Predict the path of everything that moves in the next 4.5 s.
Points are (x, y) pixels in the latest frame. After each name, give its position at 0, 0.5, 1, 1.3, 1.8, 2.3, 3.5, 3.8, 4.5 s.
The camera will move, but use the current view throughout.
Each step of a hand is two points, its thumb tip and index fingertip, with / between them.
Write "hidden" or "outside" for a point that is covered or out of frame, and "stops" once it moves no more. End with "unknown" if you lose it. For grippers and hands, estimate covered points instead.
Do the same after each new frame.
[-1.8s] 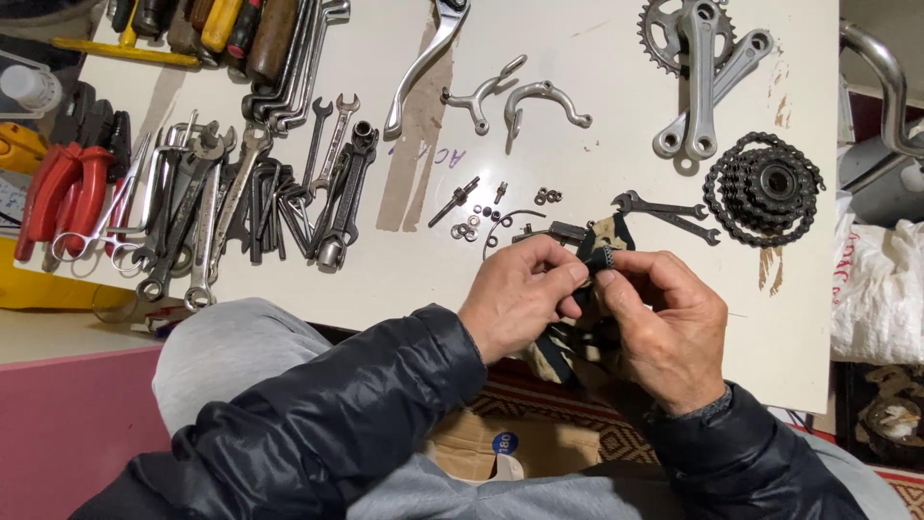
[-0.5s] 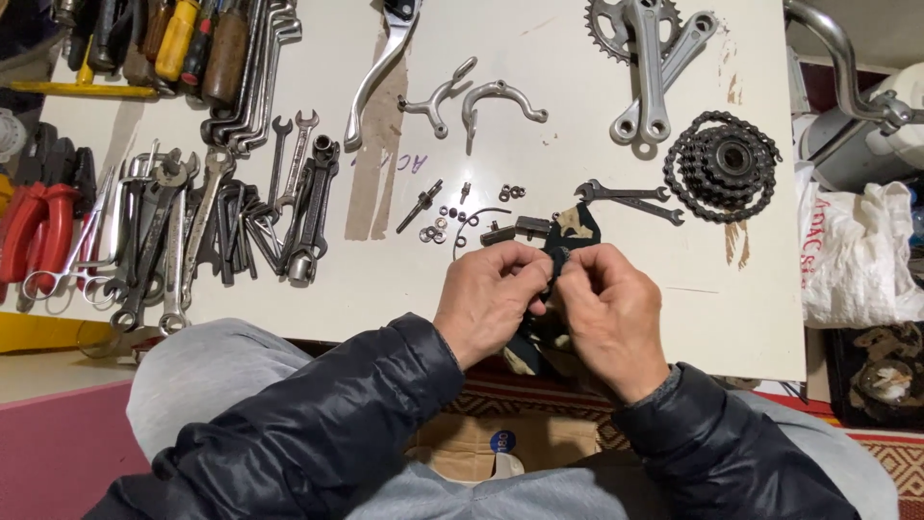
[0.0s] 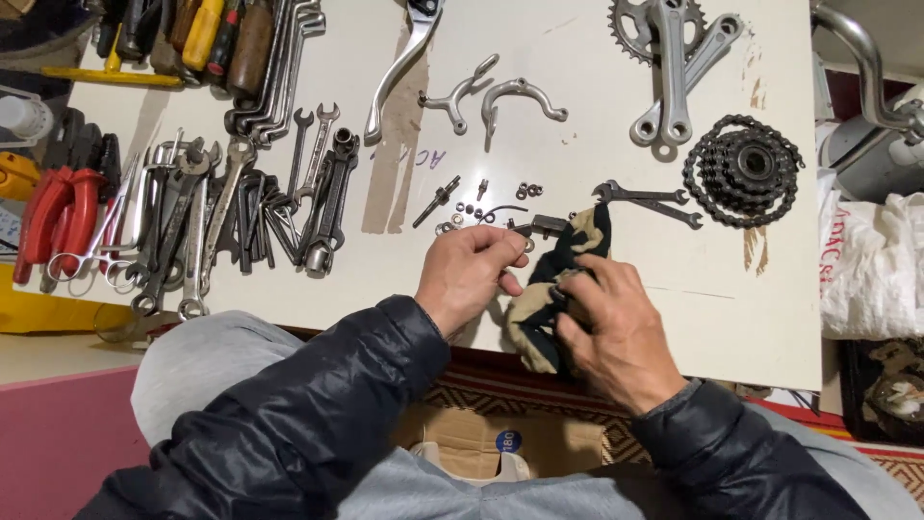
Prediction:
camouflage cloth rag: (556, 296) (712, 269) (723, 262) stops
flat metal washer: (528, 246) (521, 250) (513, 260) (507, 261) (496, 261) stops
long brake pivot bolt: (437, 201) (437, 201) (437, 201) (437, 201) (437, 201) (437, 201) (441, 175) (459, 165) (480, 171)
left hand: (518, 245)/(526, 245) (516, 246)/(520, 255) (507, 255)/(513, 265) (505, 256)/(508, 264) (445, 195)/(456, 184) (410, 198)/(416, 191) (431, 196)/(426, 199) (441, 190)/(459, 158) (471, 198)/(486, 161)
right hand: (563, 314)/(559, 289) (744, 256)/(757, 233) (613, 259)/(623, 241) (605, 251)/(609, 234) (589, 250)/(585, 241) (537, 249)/(529, 231) (477, 271)/(490, 274) (487, 268)/(494, 272) (493, 267)/(499, 264)

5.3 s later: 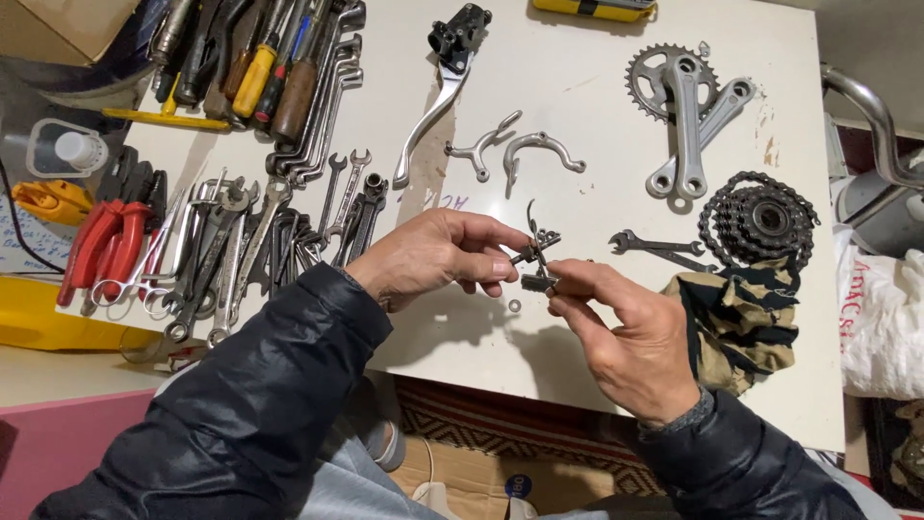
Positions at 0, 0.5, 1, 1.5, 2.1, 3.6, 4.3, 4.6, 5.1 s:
long brake pivot bolt: (533, 251) (528, 259) (526, 254) (528, 259) (530, 259) (537, 261) (492, 216) (460, 225) (447, 224)
curved wire brake spring: (537, 248) (530, 255) (524, 254) (535, 254) (532, 252) (537, 257) (488, 230) (454, 239) (442, 235)
left hand: (508, 270)/(529, 247) (504, 268)/(522, 248) (505, 265)/(518, 249) (507, 273)/(522, 253) (509, 271)/(527, 253) (529, 261)/(543, 251) (489, 208)/(496, 205) (461, 218)/(461, 219) (448, 221)/(450, 220)
right hand: (550, 302)/(550, 273) (553, 309)/(545, 276) (547, 319)/(543, 278) (553, 305)/(542, 280) (556, 312)/(541, 291) (553, 315)/(545, 288) (553, 310)/(557, 289) (532, 311)/(529, 298) (515, 302)/(510, 293)

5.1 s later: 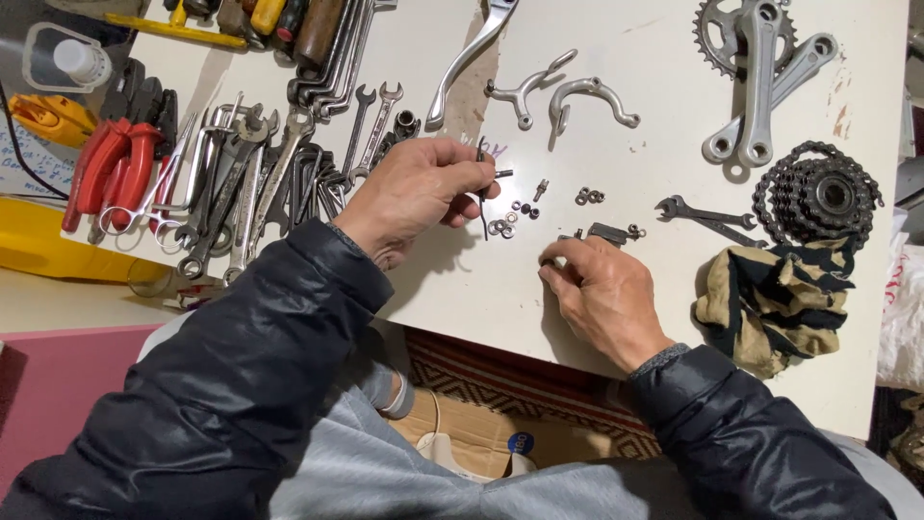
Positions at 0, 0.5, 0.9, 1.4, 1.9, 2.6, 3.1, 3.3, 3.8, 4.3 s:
long brake pivot bolt: (491, 175) (499, 186) (495, 190) (499, 193) (509, 197) (517, 197) (523, 198) (524, 199) (527, 191) (529, 183)
curved wire brake spring: (481, 188) (484, 198) (481, 200) (484, 202) (493, 208) (505, 208) (521, 209) (521, 210) (521, 215) (518, 197)
left hand: (494, 171)/(492, 171) (498, 185)/(497, 177) (494, 189)/(493, 180) (497, 190)/(495, 183) (510, 192)/(508, 189) (523, 187)/(519, 183) (525, 188)/(526, 186) (521, 187)/(525, 188) (528, 195)/(531, 209) (515, 184)/(528, 200)
right hand: (548, 266)/(544, 256) (523, 211)/(502, 207) (520, 212)/(507, 205) (515, 226)/(512, 217) (541, 201)/(542, 187) (536, 197)/(535, 186) (533, 202)/(535, 185) (530, 204)/(533, 187) (530, 208)/(531, 183) (515, 228)/(536, 177)

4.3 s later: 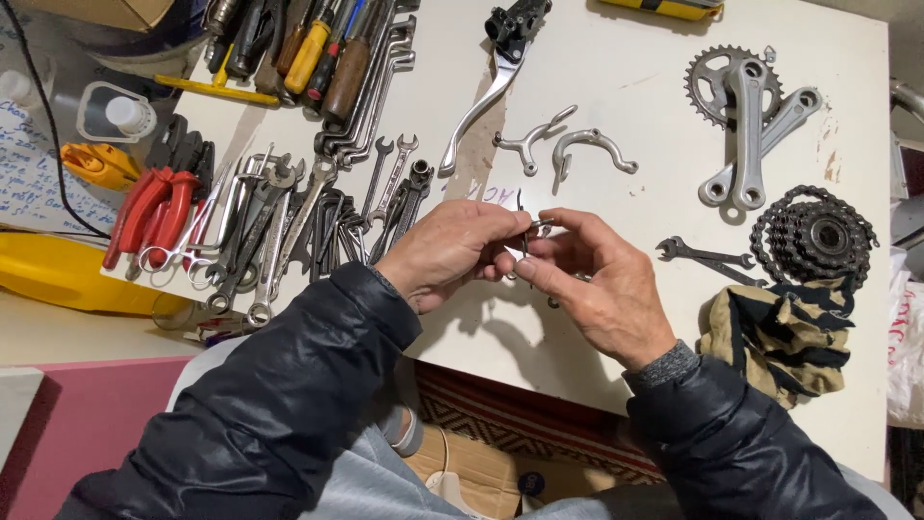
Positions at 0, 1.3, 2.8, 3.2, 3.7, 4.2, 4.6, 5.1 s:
long brake pivot bolt: (533, 225) (497, 197) (490, 189) (471, 173) (474, 174) (474, 175) stops
curved wire brake spring: (523, 238) (488, 219) (482, 206) (464, 194) (461, 188) (461, 188) (462, 193) (464, 198)
C-shaped silver brake arm: (589, 137) (589, 137) (589, 137) (589, 137) (589, 137) (580, 129) (569, 130) (602, 127)
left hand: (520, 226)/(532, 241) (492, 200)/(498, 218) (483, 191)/(487, 207) (470, 178)/(469, 199) (463, 178)/(467, 204) (463, 184)/(465, 207) stops
right hand: (520, 267)/(539, 220) (589, 207)/(582, 210) (539, 275)/(535, 268) (541, 188)/(547, 178) (529, 164)/(540, 168) (527, 174)/(544, 166) (549, 168)/(578, 149) (604, 169)/(611, 170)

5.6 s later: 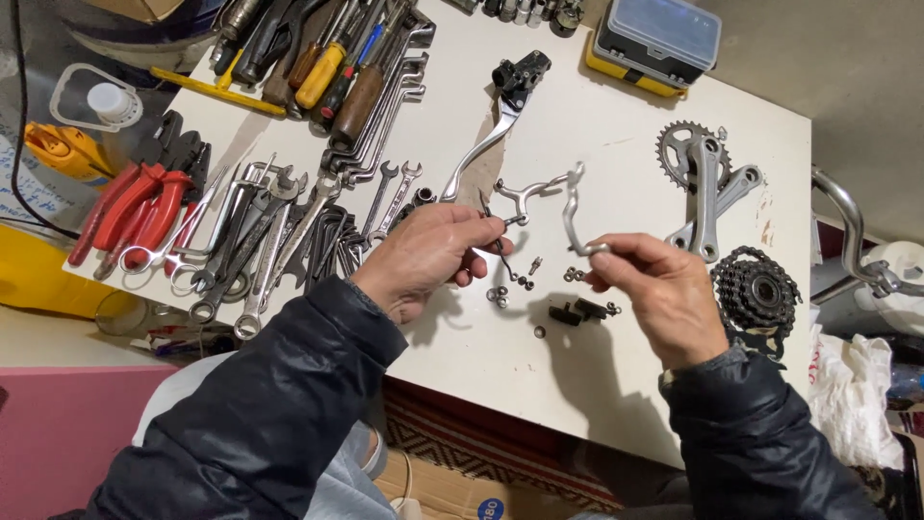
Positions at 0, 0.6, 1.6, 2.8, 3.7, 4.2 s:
long brake pivot bolt: (508, 221) (511, 239) (516, 257) (547, 258) (548, 261) (553, 267)
curved wire brake spring: (495, 238) (496, 253) (507, 279) (530, 256) (530, 269) (538, 277)
C-shaped silver brake arm: (570, 211) (528, 252) (531, 266) (543, 275) (545, 281) (553, 283)
left hand: (500, 224)/(499, 243) (508, 235)/(503, 256) (515, 252)/(515, 271) (547, 257)/(533, 280) stops
right hand: (592, 260)/(586, 245) (551, 295)/(547, 284) (547, 302)/(538, 294) (527, 316)/(558, 272) (535, 305)/(553, 270) (534, 321)/(535, 252)

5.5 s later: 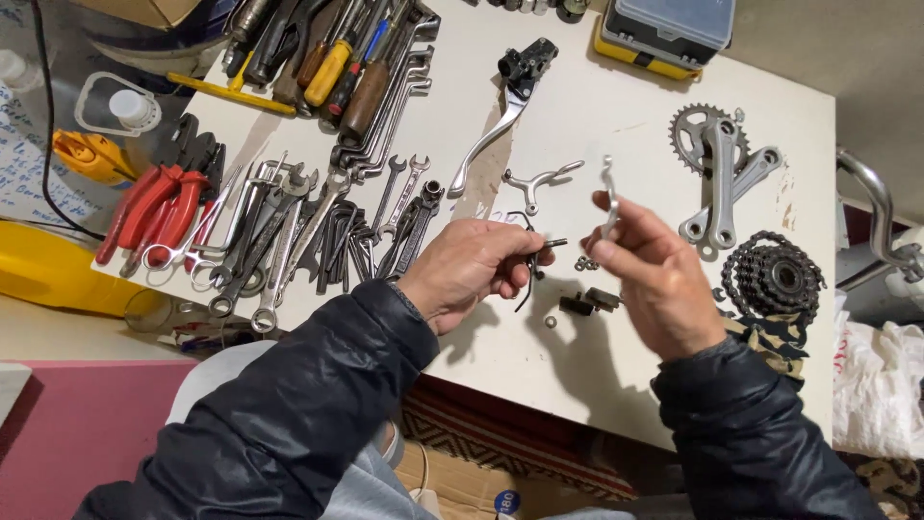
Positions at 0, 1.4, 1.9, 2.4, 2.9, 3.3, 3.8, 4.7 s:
long brake pivot bolt: (546, 244) (529, 227) (556, 248) (563, 265) (565, 273) (590, 278) (594, 283) (575, 246)
curved wire brake spring: (531, 260) (516, 248) (542, 267) (551, 278) (559, 286) (564, 295) (570, 293) (553, 243)
C-shaped silver brake arm: (611, 207) (633, 201) stops
Y-shaped silver brake arm: (528, 183) (602, 193) (581, 210) (568, 223) (573, 230) (577, 236) (580, 241) (558, 216)
left hand: (538, 243)/(541, 260) (519, 225)/(524, 239) (548, 247)/(552, 259) (559, 255)/(566, 270) (571, 260)/(568, 272) (593, 266)/(586, 287) (593, 275)/(587, 281) (571, 240)/(561, 254)
right hand: (593, 245)/(595, 194) (635, 210)/(626, 205) (612, 221)/(602, 217) (598, 230)/(588, 230) (596, 232)/(589, 233) (609, 231)/(600, 233) (596, 233)/(587, 231) (559, 292)/(563, 246)

